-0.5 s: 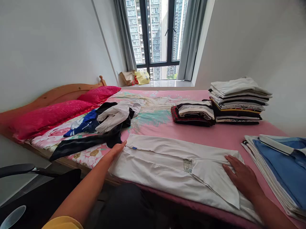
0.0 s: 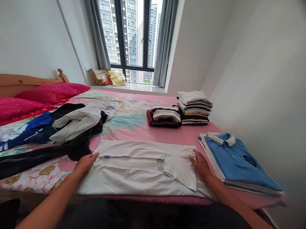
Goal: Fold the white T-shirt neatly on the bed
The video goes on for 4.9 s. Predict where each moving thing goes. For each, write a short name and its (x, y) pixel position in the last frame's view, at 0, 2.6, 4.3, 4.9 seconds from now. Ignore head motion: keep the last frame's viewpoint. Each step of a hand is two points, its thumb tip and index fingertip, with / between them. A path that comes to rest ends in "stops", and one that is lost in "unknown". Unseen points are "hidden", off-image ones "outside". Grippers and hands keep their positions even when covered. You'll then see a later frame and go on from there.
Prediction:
white T-shirt: (148, 169) (169, 170) (161, 169) (161, 168)
left hand: (100, 151)/(98, 155) (127, 197)/(138, 170) (128, 161)/(127, 161) (123, 161)/(122, 164)
right hand: (191, 156)/(192, 150) outside (134, 156)/(134, 157) (132, 155)/(134, 158)

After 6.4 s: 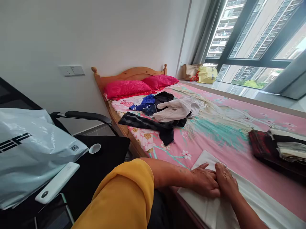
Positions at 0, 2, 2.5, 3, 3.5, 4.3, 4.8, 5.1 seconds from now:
white T-shirt: (234, 198) outside outside outside outside outside outside outside
left hand: (221, 193)/(222, 189) outside outside outside outside unknown

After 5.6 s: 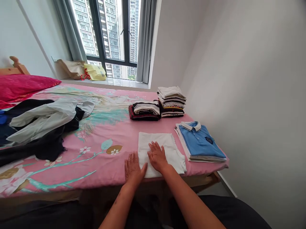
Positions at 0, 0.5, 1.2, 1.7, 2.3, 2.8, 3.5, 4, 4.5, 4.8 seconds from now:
white T-shirt: (160, 153) (158, 154) (145, 132) (134, 150) stops
left hand: (144, 163)/(136, 153) (145, 169)/(135, 159) (129, 138)/(131, 134) (100, 178)/(102, 177) (117, 141)/(113, 146) (116, 139)/(114, 143) (118, 139)/(113, 142) (115, 142)/(112, 149) (113, 145)/(112, 152) (115, 149)/(109, 154)
right hand: (149, 152)/(150, 144) (143, 139)/(141, 134) (157, 116)/(154, 114) (161, 155)/(155, 154) (152, 138)/(152, 140) (150, 134)/(151, 137) (149, 133)/(150, 136) (152, 136)/(152, 141) (152, 138)/(153, 144) (152, 141)/(154, 145)

